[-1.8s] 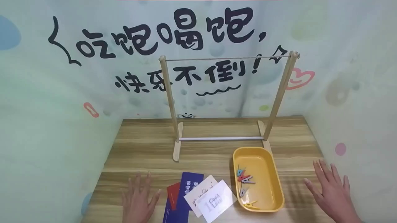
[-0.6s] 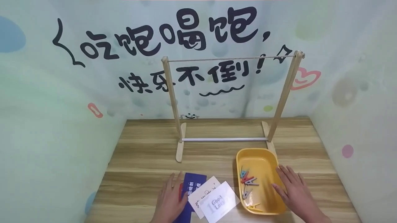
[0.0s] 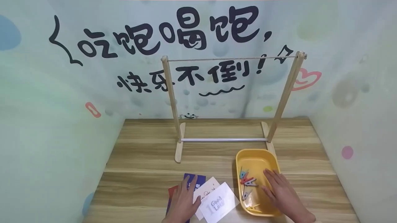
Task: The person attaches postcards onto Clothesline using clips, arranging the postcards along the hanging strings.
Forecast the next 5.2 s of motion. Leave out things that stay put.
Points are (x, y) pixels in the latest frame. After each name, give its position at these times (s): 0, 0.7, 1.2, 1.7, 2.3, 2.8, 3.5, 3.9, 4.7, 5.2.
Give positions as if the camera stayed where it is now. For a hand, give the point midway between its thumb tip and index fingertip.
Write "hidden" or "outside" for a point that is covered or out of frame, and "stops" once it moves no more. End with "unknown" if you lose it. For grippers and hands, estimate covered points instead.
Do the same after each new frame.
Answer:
white Good Luck postcard: (218, 203) (218, 203) (218, 203) (218, 202) (218, 201) (220, 202) (217, 201) (214, 195) (203, 182) (200, 175)
grey clothes peg: (250, 183) (250, 183) (250, 183) (250, 183) (249, 183) (248, 179) (253, 177) (252, 175) (242, 164) (239, 157)
left hand: (197, 182) (207, 187) (216, 195) (215, 195) (214, 195) (216, 193) (209, 191) (206, 189) (197, 178) (194, 171)
right hand: (262, 175) (254, 173) (253, 174) (252, 176) (251, 179) (248, 173) (248, 176) (248, 174) (240, 158) (239, 149)

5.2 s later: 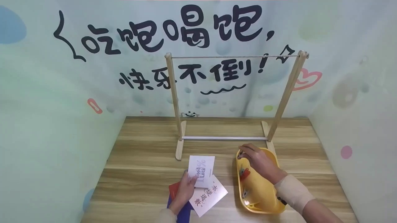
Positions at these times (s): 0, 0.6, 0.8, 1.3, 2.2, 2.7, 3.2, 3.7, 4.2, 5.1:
white Good Luck postcard: (201, 172) (195, 164) (195, 160) (196, 157) (193, 146) (191, 139) (191, 132) (191, 122) (189, 112) (188, 96)
grey clothes peg: (241, 154) (243, 142) (242, 140) (237, 135) (230, 125) (227, 117) (225, 111) (219, 102) (215, 93) (205, 70)
left hand: (194, 168) (189, 161) (189, 158) (189, 154) (186, 143) (184, 137) (185, 130) (185, 122) (183, 111) (183, 95)
right hand: (240, 147) (242, 134) (241, 132) (236, 127) (227, 119) (224, 111) (222, 105) (215, 97) (212, 85) (201, 64)

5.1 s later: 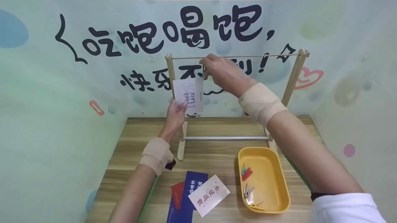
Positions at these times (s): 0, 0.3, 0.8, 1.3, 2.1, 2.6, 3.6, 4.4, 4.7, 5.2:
white Good Luck postcard: (189, 97) (184, 86) (179, 82) (178, 84) (178, 85) (178, 85) (180, 83) stops
grey clothes peg: (205, 71) (199, 62) (191, 53) (189, 54) (189, 56) (188, 60) (188, 54) stops
left hand: (184, 95) (180, 87) (176, 82) (174, 84) (174, 86) (175, 86) (174, 94) (178, 105) (181, 110) (184, 121)
right hand: (202, 65) (195, 55) (190, 45) (190, 45) (186, 45) (185, 50) (184, 50) (189, 63) (190, 71) (194, 87)

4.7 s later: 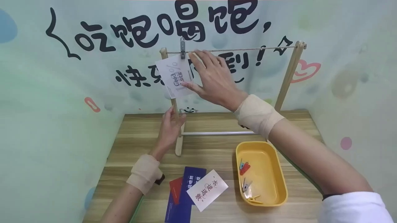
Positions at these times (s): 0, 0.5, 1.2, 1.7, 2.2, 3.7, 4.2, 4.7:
left hand: (178, 105) (181, 116) (187, 131) (192, 139) (196, 148) (202, 172) (202, 177) (202, 180)
right hand: (186, 64) (190, 81) (195, 103) (200, 116) (208, 130) (229, 153) (239, 155) (244, 157)

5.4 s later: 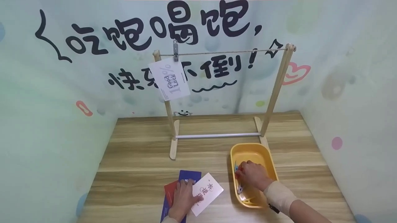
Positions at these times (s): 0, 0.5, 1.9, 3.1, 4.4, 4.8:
pink postcard with red Chinese characters: (204, 194) (203, 196) (203, 187) (200, 161) (199, 137) (196, 128)
red clothes peg: (239, 172) (239, 175) (240, 165) (237, 149) (223, 128) (221, 120)
left hand: (197, 186) (196, 189) (194, 182) (191, 162) (191, 137) (189, 130)
right hand: (238, 167) (239, 168) (236, 160) (233, 143) (220, 121) (217, 111)

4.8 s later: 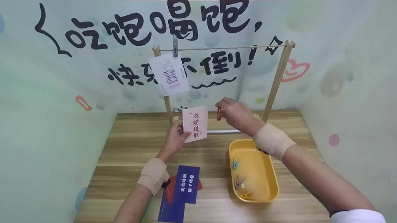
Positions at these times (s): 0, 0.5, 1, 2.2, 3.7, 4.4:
pink postcard with red Chinese characters: (195, 124) (196, 115) (194, 101) (192, 77) (190, 79) (190, 79)
red clothes peg: (219, 113) (219, 97) (217, 80) (204, 50) (200, 47) (199, 50)
left hand: (187, 125) (187, 116) (186, 104) (185, 80) (181, 82) (181, 82)
right hand: (216, 107) (216, 91) (213, 73) (202, 43) (196, 34) (193, 36)

